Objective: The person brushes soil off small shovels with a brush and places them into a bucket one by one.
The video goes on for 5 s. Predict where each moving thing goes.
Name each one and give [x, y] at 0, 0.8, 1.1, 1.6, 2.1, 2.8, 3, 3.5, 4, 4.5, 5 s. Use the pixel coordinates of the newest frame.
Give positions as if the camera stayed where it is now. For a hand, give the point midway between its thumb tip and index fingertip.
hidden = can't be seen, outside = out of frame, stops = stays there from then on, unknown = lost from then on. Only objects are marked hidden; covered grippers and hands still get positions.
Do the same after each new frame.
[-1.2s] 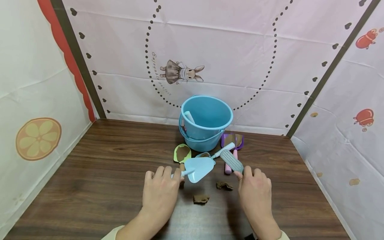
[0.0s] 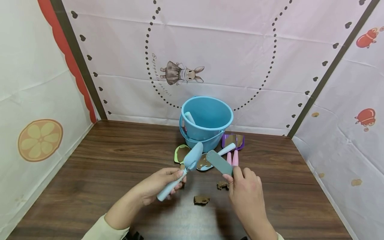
light blue plastic shovel: [185, 171] [185, 179] [188, 176] [185, 180] [188, 175] [188, 175] [186, 179] [189, 177] [188, 176] [186, 180] [189, 175]
grey-blue brush with pink handle: [223, 165] [196, 171] [216, 155] [195, 172] [217, 156] [218, 156] [198, 171] [221, 154] [218, 156] [196, 173] [225, 153]
right hand: [222, 176] [198, 179] [212, 165] [197, 181] [214, 165] [215, 165] [201, 178] [219, 160] [215, 165] [199, 181] [224, 164]

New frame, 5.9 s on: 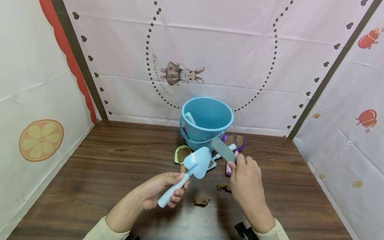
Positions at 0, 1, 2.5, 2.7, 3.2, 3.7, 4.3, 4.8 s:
light blue plastic shovel: [188, 175] [188, 115] hidden hidden [195, 122] stops
grey-blue brush with pink handle: [226, 153] [220, 157] [213, 159] [213, 158] [214, 158] stops
left hand: [178, 179] [173, 118] [194, 119] [195, 119] [197, 115] [172, 143] [167, 155] [172, 159]
right hand: [225, 164] [218, 163] [212, 168] [212, 168] [213, 167] stops

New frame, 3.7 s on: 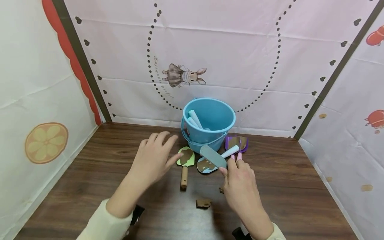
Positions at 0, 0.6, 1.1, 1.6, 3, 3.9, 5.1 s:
green shovel with wooden handle: [185, 167] [185, 167] [185, 167] [186, 162] [178, 163] [197, 171] [191, 165]
grey-blue brush with pink handle: [217, 159] [218, 158] [217, 159] [216, 160] [216, 160] [206, 166] [219, 161]
brown soil clump: [186, 156] [186, 156] [186, 156] [186, 155] [184, 156] [212, 159] [207, 163]
left hand: [173, 145] [168, 157] [174, 160] [180, 175] [169, 169] [181, 171] [179, 168]
right hand: [215, 168] [217, 166] [217, 168] [216, 168] [215, 167] [207, 175] [219, 166]

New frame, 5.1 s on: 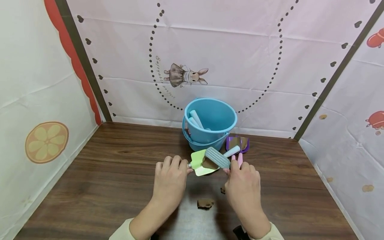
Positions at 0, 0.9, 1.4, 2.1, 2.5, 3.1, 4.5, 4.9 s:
green shovel with wooden handle: [194, 165] [191, 163] [189, 164] [187, 165] [183, 164] [187, 167] [189, 166] [195, 174]
grey-blue brush with pink handle: [221, 161] [220, 162] [214, 164] [206, 169] [227, 156] [219, 159] [214, 163] [203, 168]
brown soil clump: [209, 163] [210, 162] [210, 151] [209, 156] hidden hidden [229, 161] [229, 161]
left hand: [182, 169] [179, 166] [178, 168] [174, 170] [170, 170] [175, 171] [177, 171] [179, 172]
right hand: [221, 167] [221, 170] [215, 174] [208, 177] [223, 162] [219, 168] [215, 169] [208, 174]

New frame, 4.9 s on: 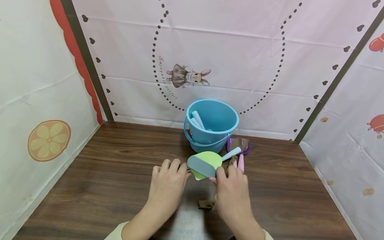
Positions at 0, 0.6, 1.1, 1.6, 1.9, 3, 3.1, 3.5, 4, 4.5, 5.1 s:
green shovel with wooden handle: [197, 175] [192, 166] [191, 167] [188, 165] [188, 164] [197, 176] [198, 175] [200, 172] [201, 177] [198, 178] [196, 180]
grey-blue brush with pink handle: [205, 169] [216, 163] [223, 159] [232, 155] [232, 155] [204, 171] [206, 168] [228, 152] [224, 158] [206, 172] [205, 173]
left hand: [181, 172] [181, 170] [180, 171] [178, 169] [179, 168] [190, 174] stops
right hand: [210, 175] [216, 171] [223, 166] [233, 165] [232, 165] [205, 178] [208, 175] [224, 163] [223, 167] [210, 179] [210, 179]

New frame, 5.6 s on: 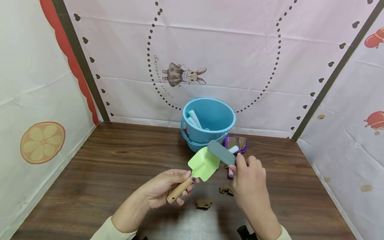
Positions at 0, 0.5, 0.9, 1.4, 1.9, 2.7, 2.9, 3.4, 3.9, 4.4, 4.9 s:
green shovel with wooden handle: [194, 175] [194, 175] [194, 175] [195, 176] [197, 169] [191, 122] [194, 115] [202, 116] [203, 125] hidden hidden
grey-blue brush with pink handle: [225, 155] [212, 163] [233, 150] [232, 152] [230, 151] [227, 150] [225, 149] [227, 149] stops
left hand: [187, 176] [187, 178] [186, 178] [186, 179] [187, 175] [180, 127] [183, 118] [189, 113] [193, 119] [193, 118] [194, 113]
right hand: [223, 165] [214, 170] [232, 161] [231, 162] [229, 164] [226, 161] stops

